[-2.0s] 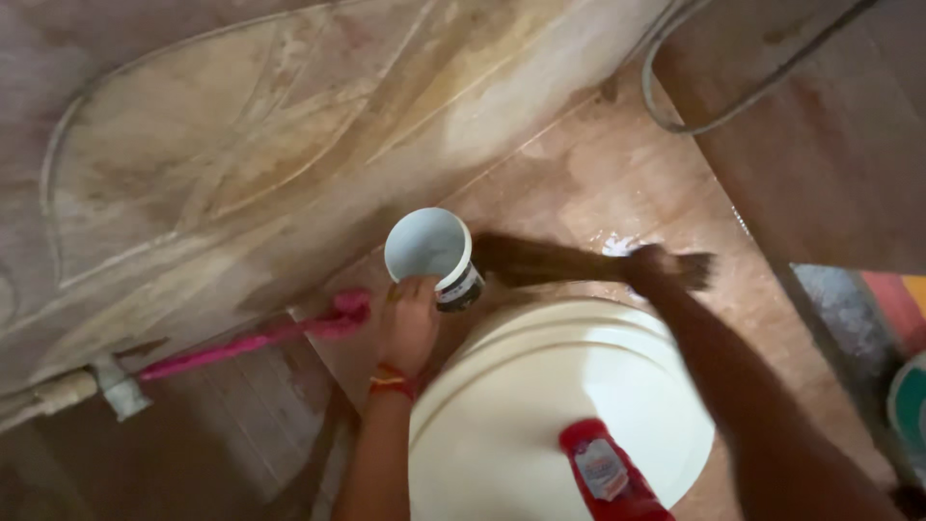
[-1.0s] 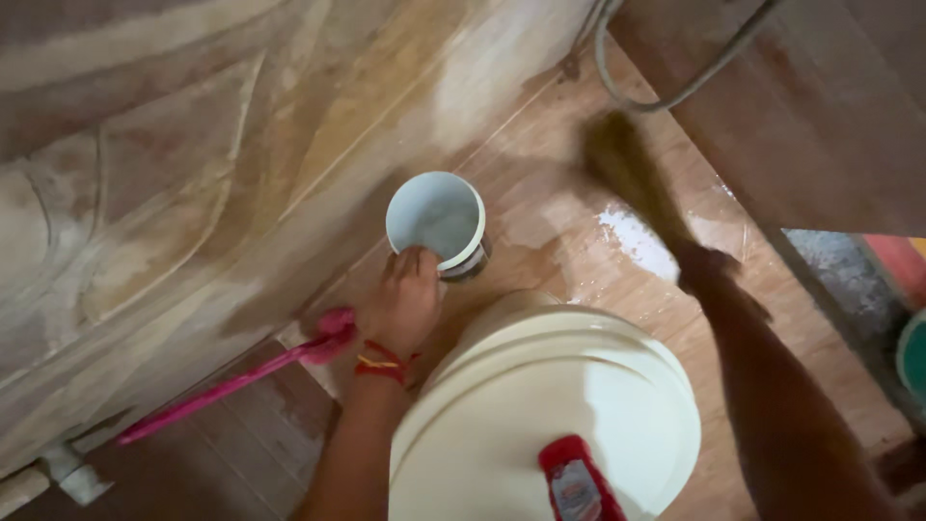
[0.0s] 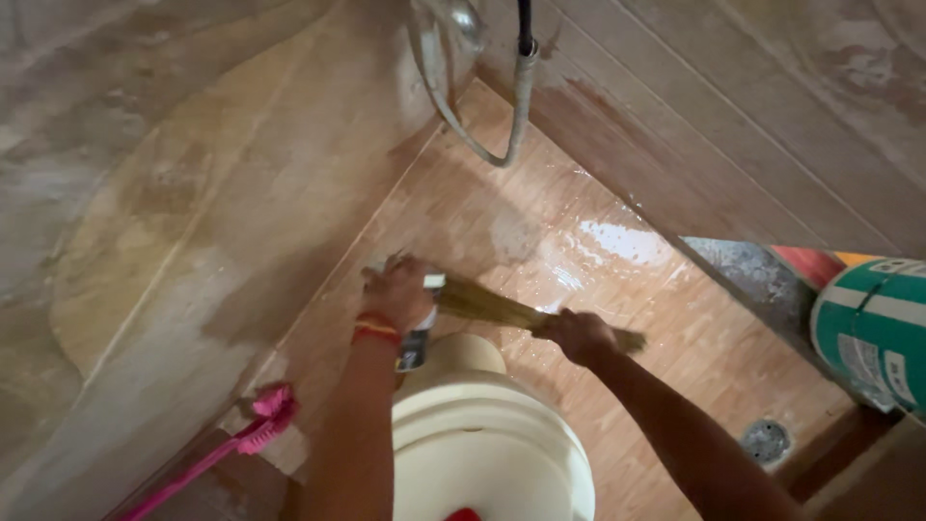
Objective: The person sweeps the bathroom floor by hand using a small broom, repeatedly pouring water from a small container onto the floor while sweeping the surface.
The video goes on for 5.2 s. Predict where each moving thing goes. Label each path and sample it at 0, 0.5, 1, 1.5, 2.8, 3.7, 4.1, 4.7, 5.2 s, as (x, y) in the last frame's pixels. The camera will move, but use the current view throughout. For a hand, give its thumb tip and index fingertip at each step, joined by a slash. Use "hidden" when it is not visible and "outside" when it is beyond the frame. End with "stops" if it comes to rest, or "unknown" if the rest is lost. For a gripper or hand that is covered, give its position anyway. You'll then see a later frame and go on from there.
small black-and-white plastic container: (409, 308) (436, 245) (471, 297) (483, 315) (658, 442) (592, 488) (625, 511) (624, 501) (644, 457)
straw hand broom: (532, 317) (560, 226) (597, 300) (542, 359) (647, 440) (652, 477) outside (590, 464) (607, 416)
left hand: (427, 293)/(414, 260) (441, 299)/(438, 294) (476, 344)/(463, 324) (483, 359)/(476, 346) (635, 516)/(628, 496) (595, 494)/(587, 484) outside outside (655, 505)/(653, 496)
right hand: (560, 335)/(533, 326) (556, 277)/(560, 267) (598, 366)/(608, 347) (581, 378)/(549, 364) outside/(660, 486) outside outside (630, 516)/(616, 494) (620, 516)/(616, 479)

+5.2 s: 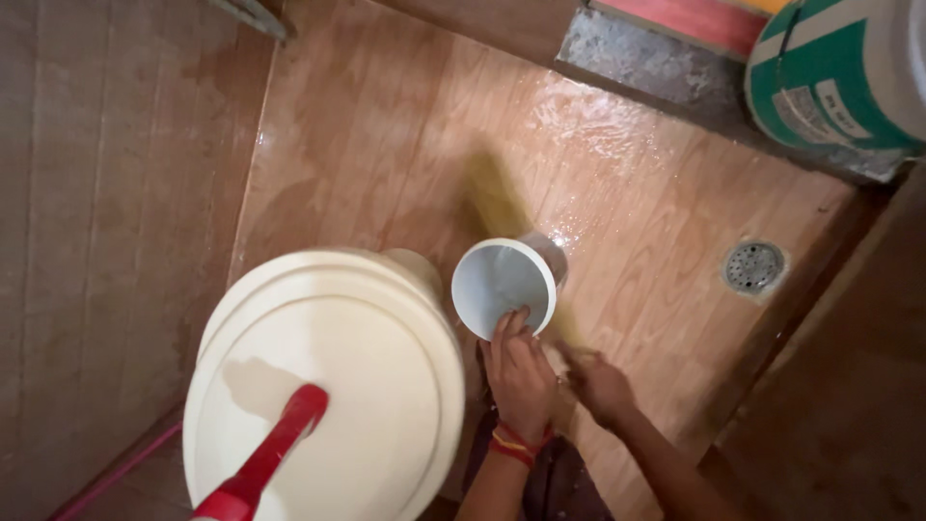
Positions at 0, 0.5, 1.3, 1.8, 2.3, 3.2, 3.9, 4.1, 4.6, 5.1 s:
small black-and-white plastic container: (508, 288) (425, 216) (408, 206) (395, 204) (427, 211) (518, 298) (515, 398) (557, 382) (545, 324) (545, 306)
straw hand broom: (538, 282) (584, 250) (398, 225) (491, 147) (497, 220) (614, 318) (575, 396) (571, 422) (621, 371) (655, 324)
left hand: (531, 337)/(525, 327) (451, 263)/(447, 254) (430, 256)/(418, 248) (420, 255)/(411, 245) (451, 250)/(440, 243) (516, 323)/(519, 298) (536, 386)/(547, 368) (561, 416)/(576, 396) (545, 368)/(546, 348) (542, 344)/(540, 324)
right hand: (572, 379)/(561, 344) (571, 340)/(577, 308) (484, 283)/(476, 265) (519, 227)/(515, 200) (529, 306)/(523, 279) (630, 386)/(612, 356) (604, 477)/(594, 442) (604, 461)/(581, 441) (621, 453)/(622, 464) (655, 396)/(639, 362)

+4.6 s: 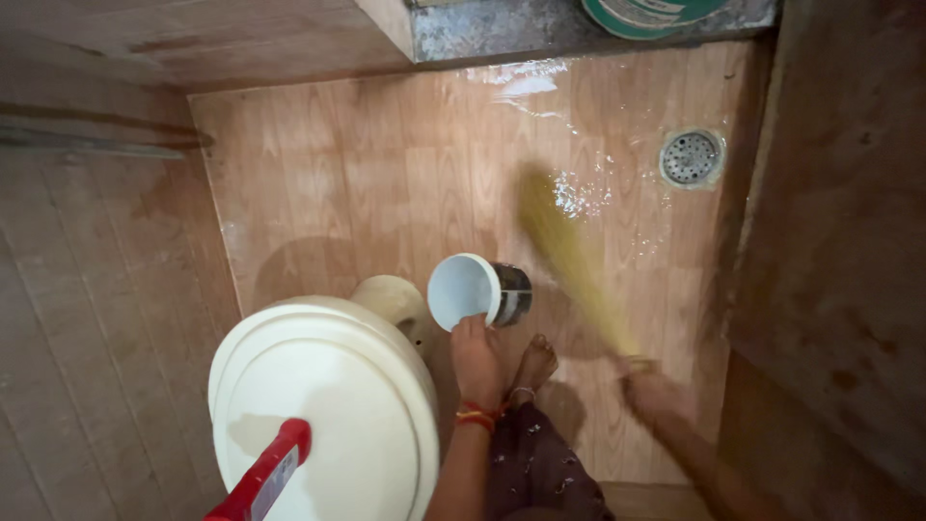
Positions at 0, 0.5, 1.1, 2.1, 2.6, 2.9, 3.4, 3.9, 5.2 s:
small black-and-white plastic container: (479, 294) (471, 278) (403, 249) (436, 214) (496, 210) (516, 224) (490, 206) (494, 220) (549, 198)
straw hand broom: (600, 304) (602, 250) (525, 235) (660, 209) (659, 266) (651, 384) (702, 92) (678, 194) (633, 182)
left hand: (493, 331)/(488, 314) (480, 312)/(473, 295) (425, 284)/(412, 264) (439, 252)/(435, 231) (492, 252)/(495, 234) (509, 265)/(511, 247) (485, 246)/(489, 231) (491, 257)/(495, 246) (551, 225)/(542, 216)
right hand: (624, 378)/(633, 388) (626, 315)/(602, 291) (566, 282)/(549, 266) (644, 267)/(644, 252) (651, 343)/(647, 321) (646, 368)/(647, 360) (712, 71)/(703, 75) (633, 237)/(654, 209) (649, 244)/(645, 230)

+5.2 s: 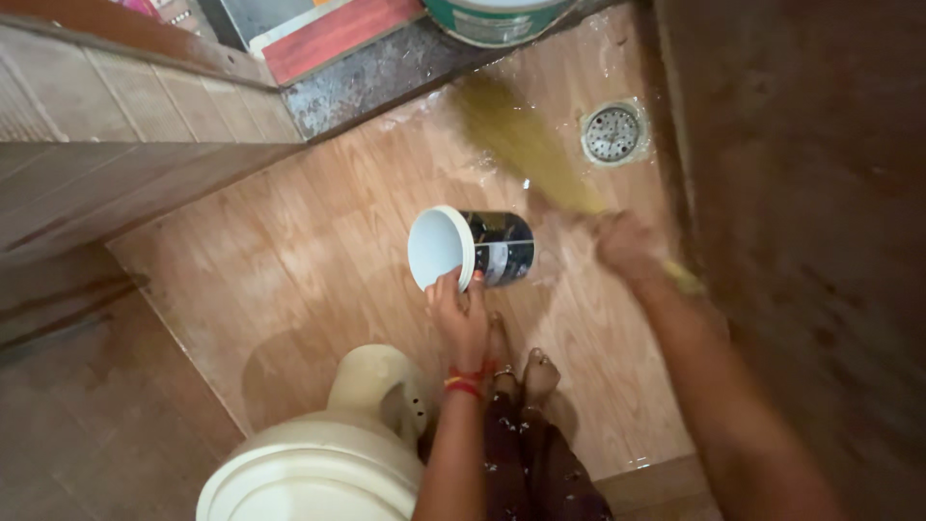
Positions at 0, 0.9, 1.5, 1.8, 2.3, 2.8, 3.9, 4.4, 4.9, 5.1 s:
small black-and-white plastic container: (470, 249) (443, 293) (411, 333) (434, 346) (431, 363) (432, 352) (388, 221) (417, 166) (424, 160) (412, 156)
straw hand broom: (564, 181) (598, 233) (523, 253) (582, 279) (678, 294) (559, 302) (546, 226) (655, 178) (598, 164) (561, 186)
left hand: (480, 277)/(469, 268) (455, 327)/(452, 311) (432, 363)/(421, 348) (452, 371)/(438, 359) (452, 392)/(436, 376) (451, 384)/(435, 369) (405, 262)/(400, 249) (421, 217)/(423, 197) (421, 211)/(422, 191) (405, 204)/(409, 187)
right hand: (600, 239)/(593, 223) (584, 236)/(589, 231) (553, 292)/(543, 282) (597, 341)/(588, 320) (707, 371)/(706, 356) (623, 337)/(609, 322) (585, 296)/(568, 270) (652, 237)/(642, 216) (564, 199)/(584, 177) (523, 215)/(546, 196)

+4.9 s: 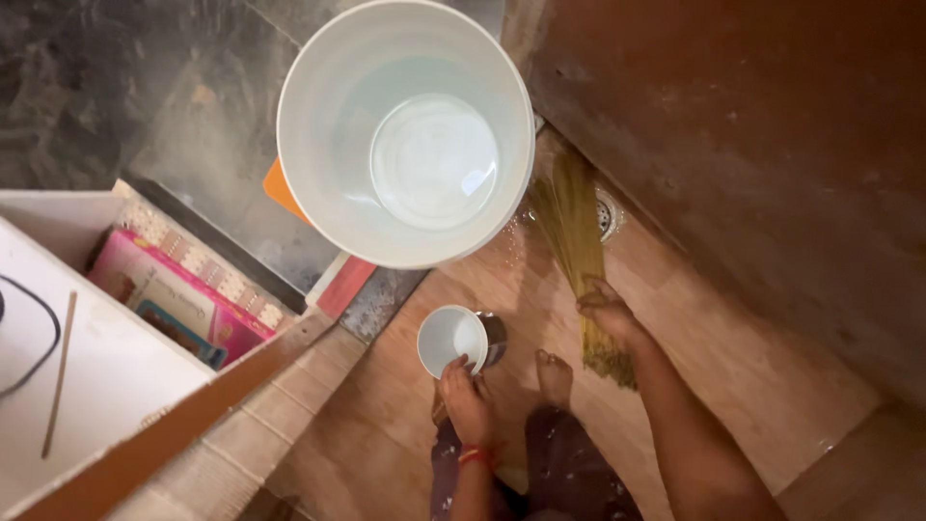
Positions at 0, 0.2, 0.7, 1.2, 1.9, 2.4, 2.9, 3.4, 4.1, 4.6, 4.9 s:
small black-and-white plastic container: (462, 342) (452, 342) (448, 326) (458, 331) (520, 358) (545, 362) (562, 355) (579, 359) (515, 353) (466, 338) (449, 326)
straw hand broom: (587, 268) (569, 299) (578, 384) (539, 351) (587, 369) (634, 440) (677, 517) (694, 473) (622, 378) (566, 349) (626, 348)
left hand: (477, 380)/(471, 366) (463, 380)/(461, 366) (443, 364)/(445, 350) (448, 365)/(451, 349) (504, 386)/(510, 376) (528, 387)/(533, 380) (544, 382)/(549, 377) (559, 384)/(564, 379) (504, 381)/(507, 373) (459, 371)/(461, 362) (443, 360)/(446, 349)
right hand: (576, 308)/(583, 279) (552, 338)/(562, 310) (531, 421)/(555, 401) (503, 372)/(522, 366) (542, 413)/(552, 405) (593, 435)/(592, 427) (673, 490)/(665, 483) (659, 481)/(676, 478) (583, 422)/(600, 405) (523, 388)/(539, 373) (592, 347)/(613, 349)

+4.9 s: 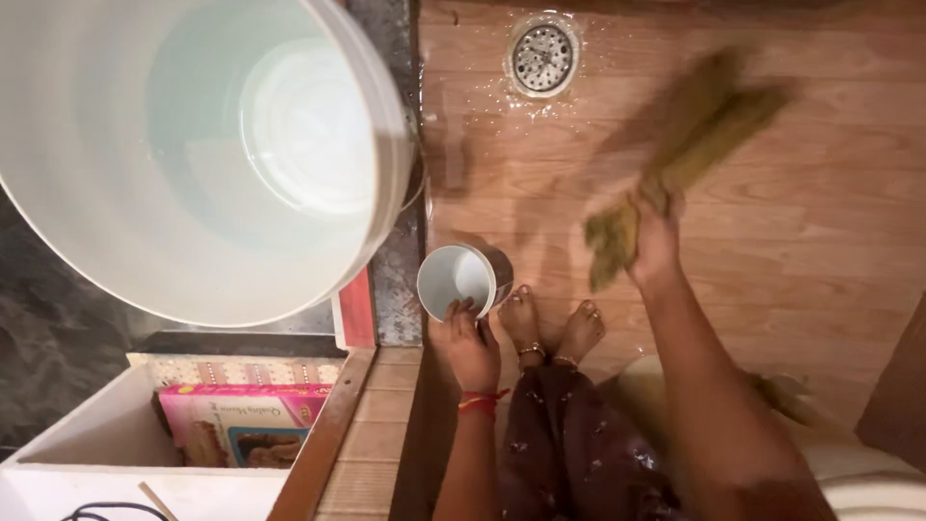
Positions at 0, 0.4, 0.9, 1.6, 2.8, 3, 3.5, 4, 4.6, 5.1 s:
small black-and-white plastic container: (463, 282) (446, 282) (438, 303) (487, 316) (469, 347) (482, 345) (476, 341) (473, 312) (368, 295) (289, 149)
straw hand broom: (673, 166) (496, 157) (498, 245) (616, 312) (583, 367) (674, 247) (590, 296) (701, 283) (610, 256) (476, 156)
left hand: (481, 319)/(476, 306) (467, 315)/(464, 308) (466, 332)/(459, 325) (510, 350)/(497, 334) (493, 381)/(472, 361) (505, 378)/(487, 360) (502, 375)/(484, 355) (498, 352)/(487, 341) (429, 386)/(408, 387) (324, 198)/(334, 181)
right hand: (630, 196)/(658, 177) (476, 217)/(482, 185) (510, 319)/(508, 282) (577, 332)/(580, 323) (611, 358)/(598, 335) (682, 283)/(673, 259) (622, 313)/(608, 289) (673, 339)/(678, 309) (575, 289)/(594, 257) (431, 157)/(484, 143)

